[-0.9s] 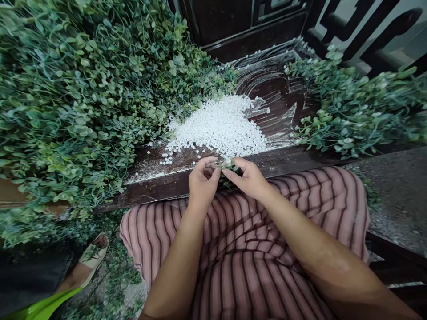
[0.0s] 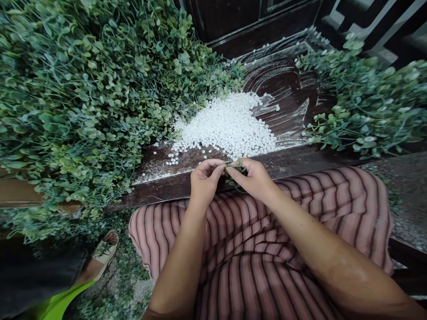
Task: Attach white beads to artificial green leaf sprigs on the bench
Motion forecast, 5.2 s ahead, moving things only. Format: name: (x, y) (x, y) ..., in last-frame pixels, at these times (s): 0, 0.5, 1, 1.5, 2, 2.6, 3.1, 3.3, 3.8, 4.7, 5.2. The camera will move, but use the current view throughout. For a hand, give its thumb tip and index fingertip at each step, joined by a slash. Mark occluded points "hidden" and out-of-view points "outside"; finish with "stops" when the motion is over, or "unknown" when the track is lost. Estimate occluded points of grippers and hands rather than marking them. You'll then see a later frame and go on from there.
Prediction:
left hand: (225, 166)/(223, 164) (203, 152)/(207, 152) (207, 150)/(210, 151) (228, 162)/(225, 161) (228, 164)/(226, 162) (228, 164)/(226, 162) (229, 166)/(228, 164) (228, 166)/(229, 164) stops

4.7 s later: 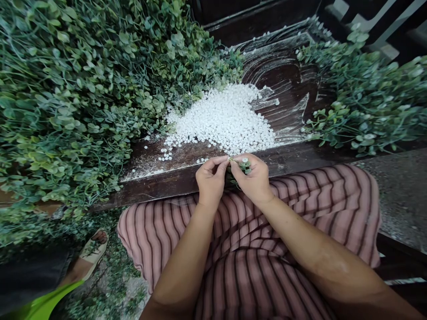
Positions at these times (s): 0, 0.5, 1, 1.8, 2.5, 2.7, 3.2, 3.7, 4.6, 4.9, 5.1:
artificial green leaf sprig: (239, 169) (240, 169) (238, 170) (236, 171) (238, 172) (239, 171) (240, 170) (239, 171) (265, 173) (244, 177) (239, 177)
left hand: (227, 161)/(228, 159) (228, 161)/(230, 159) (226, 160)/(227, 158) (229, 161)/(224, 158) (230, 161)/(228, 159) (230, 162)/(229, 160) (232, 162)/(230, 162) (232, 162)/(231, 163) (232, 162)/(226, 161) (237, 164)/(229, 160) (239, 165)/(227, 155)
right hand: (234, 162)/(232, 167) (234, 162)/(232, 166) (232, 160)/(231, 168) (228, 159)/(232, 168) (227, 158)/(232, 165) (226, 159)/(231, 165) (227, 158)/(236, 166) (229, 160)/(237, 168) (274, 141)/(262, 175) (230, 164)/(234, 161) (231, 163)/(228, 160)

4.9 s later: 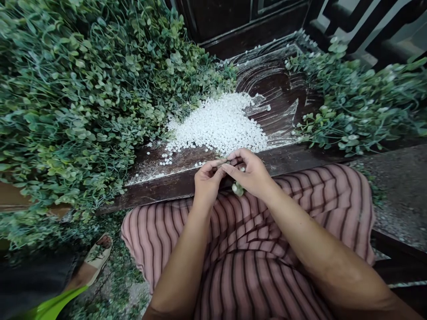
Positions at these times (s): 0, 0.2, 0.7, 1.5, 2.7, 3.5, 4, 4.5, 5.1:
small white bead: hidden hidden (200, 165) (216, 164) (216, 165) (217, 166) hidden hidden (217, 159)
left hand: (229, 166)/(223, 163) (232, 167)/(221, 158) (198, 164)/(201, 161) (218, 163)/(217, 160) (218, 166)/(217, 164) (219, 165)/(219, 163) unknown
right hand: (223, 167)/(227, 164) (224, 165)/(222, 163) (229, 160)/(229, 169) (222, 166)/(221, 171) (221, 162)/(226, 169) (220, 162)/(226, 168) (217, 163)/(221, 166) (223, 161)/(227, 166) (224, 164)/(222, 167)

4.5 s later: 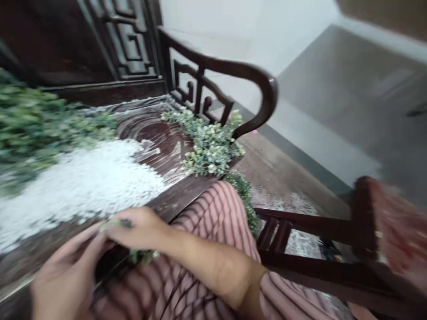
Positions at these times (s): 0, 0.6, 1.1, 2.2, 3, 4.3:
artificial green leaf sprig: (133, 242) (123, 249) (117, 253) (123, 254) (121, 253) hidden
right hand: (104, 233)/(114, 236) (106, 237)/(105, 242) (108, 238)/(108, 242) (110, 237)/(117, 245) (110, 235)/(110, 245) unknown

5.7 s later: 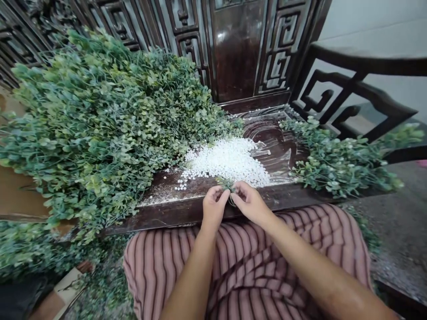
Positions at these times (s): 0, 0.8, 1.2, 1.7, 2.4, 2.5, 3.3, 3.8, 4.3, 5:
artificial green leaf sprig: (227, 188) (242, 196) (244, 200) (242, 203) (243, 208) stops
left hand: (229, 191)/(223, 188) (233, 200)/(233, 201) (219, 183)/(221, 180) (235, 188)/(233, 185) (242, 196)/(240, 192) (243, 197)/(240, 193) (240, 193)/(238, 193) stops
right hand: (231, 195)/(232, 193) (251, 185)/(246, 185) (247, 191)/(239, 191) (245, 194)/(243, 192) (245, 196)/(244, 198) stops

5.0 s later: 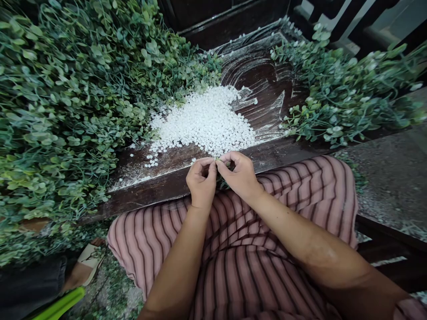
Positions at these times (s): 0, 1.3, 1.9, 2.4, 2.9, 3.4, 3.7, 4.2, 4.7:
left hand: (214, 163)/(214, 162) (217, 163)/(213, 161) (215, 163)/(217, 160) (214, 162)/(216, 160) (216, 161)/(216, 159) (217, 160)/(217, 158) (213, 166)/(211, 156) (215, 166)/(216, 160) (214, 156)/(211, 150)
right hand: (219, 163)/(220, 167) (220, 162)/(222, 166) (220, 164)/(222, 168) (219, 163)/(222, 168) (219, 163)/(221, 167) (219, 161)/(221, 164) (221, 155)/(225, 156) (224, 166)/(232, 167) (223, 165)/(223, 171)

